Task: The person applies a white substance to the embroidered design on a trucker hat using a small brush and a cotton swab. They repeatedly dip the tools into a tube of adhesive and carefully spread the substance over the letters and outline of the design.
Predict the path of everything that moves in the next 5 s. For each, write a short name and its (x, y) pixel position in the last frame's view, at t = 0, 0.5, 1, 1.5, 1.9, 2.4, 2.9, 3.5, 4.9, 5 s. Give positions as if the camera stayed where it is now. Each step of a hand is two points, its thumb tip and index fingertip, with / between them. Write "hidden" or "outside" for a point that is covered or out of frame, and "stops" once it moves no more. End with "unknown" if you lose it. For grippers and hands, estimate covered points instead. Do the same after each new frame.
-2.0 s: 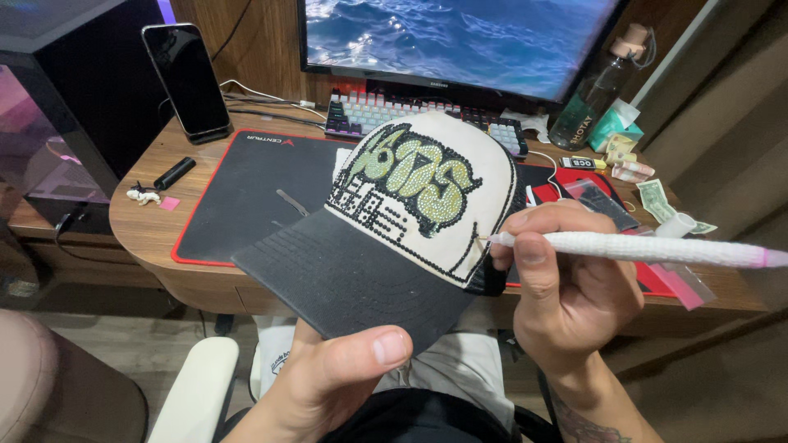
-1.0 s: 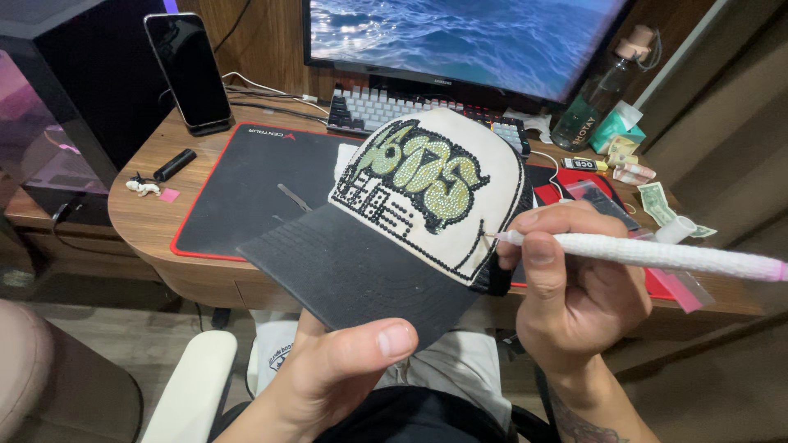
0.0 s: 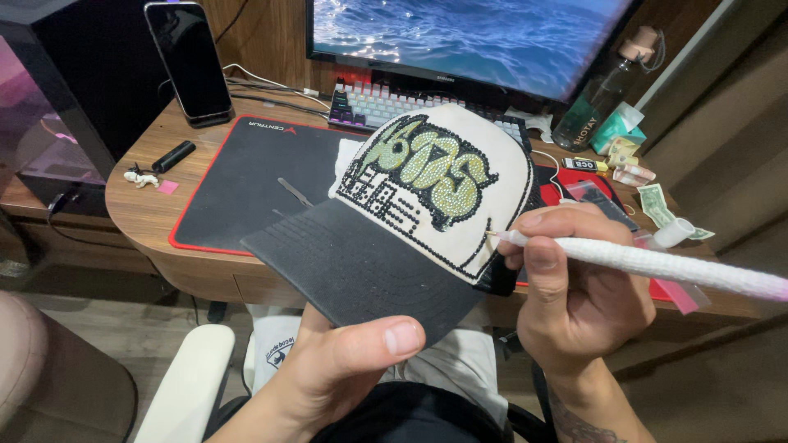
black and white rhinestone trucker hat: (399, 220) (398, 221) (399, 222) (398, 210) (268, 133) (250, 133) (244, 134) (251, 137) (387, 211) (392, 216)
white applicator pen with pink end: (646, 261) (645, 256) (663, 236) (659, 227) (482, 158) (435, 153) (425, 153) (424, 153) (644, 221) (645, 226)
left hand: (409, 334)/(417, 233) (406, 332)/(411, 225) (397, 321)/(403, 224) (399, 314)/(394, 219) (271, 215)/(266, 176) (244, 198)/(237, 134) (238, 194)/(232, 141) (243, 191)/(246, 137) (388, 292)/(371, 292) (387, 301)/(389, 226)
right hand: (544, 240)/(540, 232) (546, 238)/(538, 232) (567, 222)/(561, 222) (564, 213)/(556, 211) (449, 162)/(447, 170) (409, 164)/(407, 169) (401, 163)/(399, 167) (397, 164)/(396, 167) (551, 210)/(535, 207) (550, 216)/(536, 210)

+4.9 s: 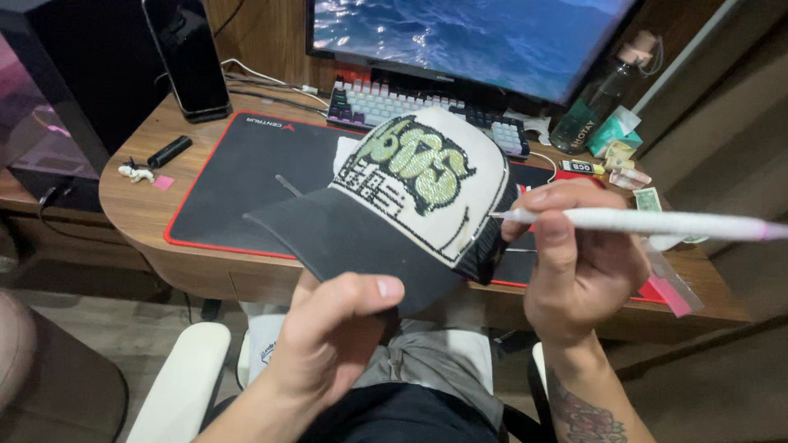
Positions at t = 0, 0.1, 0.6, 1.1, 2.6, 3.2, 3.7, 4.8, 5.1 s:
black and white rhinestone trucker hat: (388, 209) (394, 214) (395, 217) (395, 217) (225, 116) (221, 115) (221, 117) (355, 174) (364, 187)
white applicator pen with pink end: (646, 223) (647, 228) (643, 243) (645, 245) (442, 154) (432, 150) (428, 150) (601, 172) (607, 200)
left hand: (388, 291)/(371, 292) (388, 300)/(391, 224) (394, 315)/(398, 225) (395, 320)/(399, 225) (178, 168)/(192, 128) (167, 158)/(184, 133) (163, 155)/(177, 144) (336, 254)/(342, 263) (370, 280)/(368, 200)
right hand: (553, 211)/(537, 207) (552, 216)/(537, 211) (549, 230)/(543, 225) (545, 232)/(541, 225) (415, 161)/(412, 167) (405, 158)/(403, 162) (399, 160)/(398, 163) (520, 171)/(510, 174) (511, 185)/(506, 188)

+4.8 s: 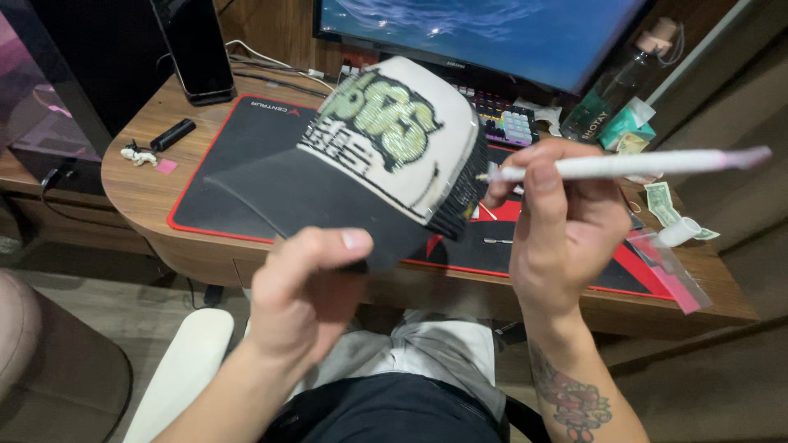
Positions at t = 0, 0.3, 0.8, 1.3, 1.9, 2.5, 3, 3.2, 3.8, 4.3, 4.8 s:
black and white rhinestone trucker hat: (363, 162) (374, 176) (372, 178) (373, 180) (372, 181) (377, 180) (371, 166) (289, 129) (259, 116) stops
white applicator pen with pink end: (625, 165) (630, 195) (629, 205) (628, 205) (624, 204) (635, 194) (646, 171) (554, 139) (447, 141) (446, 144) (430, 142)
left hand: (342, 245)/(349, 253) (379, 273)/(378, 190) (382, 282)/(376, 195) (385, 284)/(377, 198) (384, 281)/(377, 194) (380, 274)/(379, 192) (342, 229)/(355, 214) (302, 177)/(312, 149) (264, 174)/(270, 149) (266, 177)/(271, 151) (265, 170)/(272, 140)
right hand: (538, 163)/(527, 165) (528, 177)/(522, 180) (527, 183)/(524, 184) (523, 185)/(520, 186) (519, 185)/(516, 183) (537, 177)/(528, 181) (555, 156)/(549, 158) (511, 134)/(503, 140) (414, 147)/(417, 153) (414, 153)/(414, 159) (398, 152)/(399, 157)

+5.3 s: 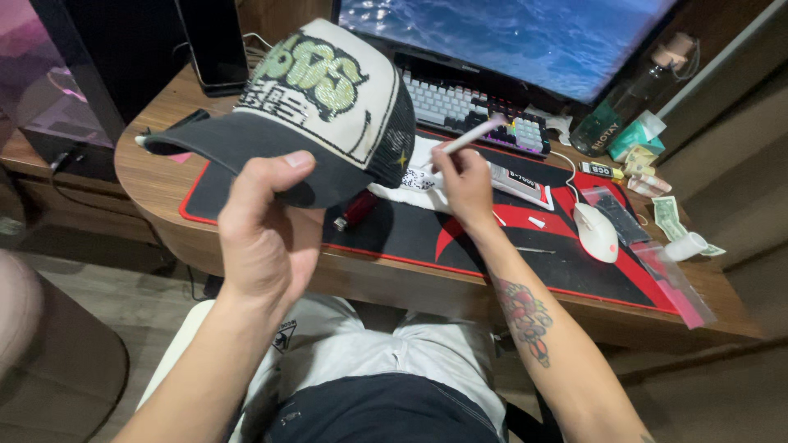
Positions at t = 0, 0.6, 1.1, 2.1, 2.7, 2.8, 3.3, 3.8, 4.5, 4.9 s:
black and white rhinestone trucker hat: (298, 117) (390, 177) (399, 182) (400, 184) (400, 183) (400, 183) (398, 184) (397, 183) (409, 174) (392, 149)
white applicator pen with pink end: (461, 143) (602, 196) (618, 220) (621, 228) (618, 226) (619, 227) (617, 225) (617, 224) (644, 227) (668, 172)
left hand: (298, 168)/(308, 150) (376, 224)/(376, 231) (390, 247)/(402, 214) (395, 252)/(398, 181) (396, 253)/(393, 176) (395, 252)/(393, 173) (395, 250)/(402, 192) (388, 249)/(383, 263) (378, 292)/(355, 296) (384, 277)/(346, 272)
right hand: (428, 146)/(427, 149) (525, 187)/(519, 186) (530, 201)/(528, 198) (530, 208)/(524, 205) (528, 206)/(523, 205) (528, 207)/(523, 204) (530, 206)/(524, 202) (529, 203)/(523, 202) (552, 204)/(546, 201) (629, 151)/(606, 160)

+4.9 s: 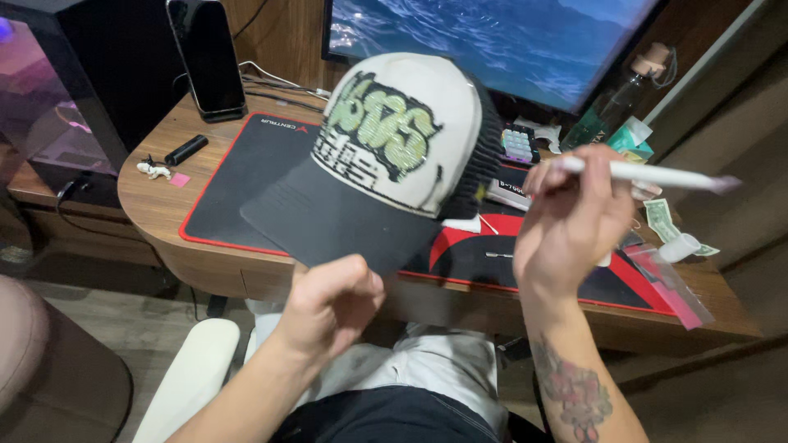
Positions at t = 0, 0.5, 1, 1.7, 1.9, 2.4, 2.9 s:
black and white rhinestone trucker hat: (377, 164) (300, 125) (300, 129) (301, 131) (303, 131) (341, 156) (407, 201)
white applicator pen with pink end: (634, 174) (457, 158) (447, 160) (438, 158) (439, 156) (605, 153) (653, 260)
left hand: (374, 287)/(336, 283) (332, 220)/(318, 220) (323, 214)/(320, 205) (323, 211)/(324, 196) (327, 210)/(326, 193) (382, 219)/(359, 170) (438, 300)/(421, 211)
right hand: (597, 156)/(577, 165) (424, 158)/(426, 165) (415, 166)/(416, 171) (406, 167)/(408, 171) (407, 167)/(408, 171) (545, 148)/(536, 147) (545, 230)/(542, 225)

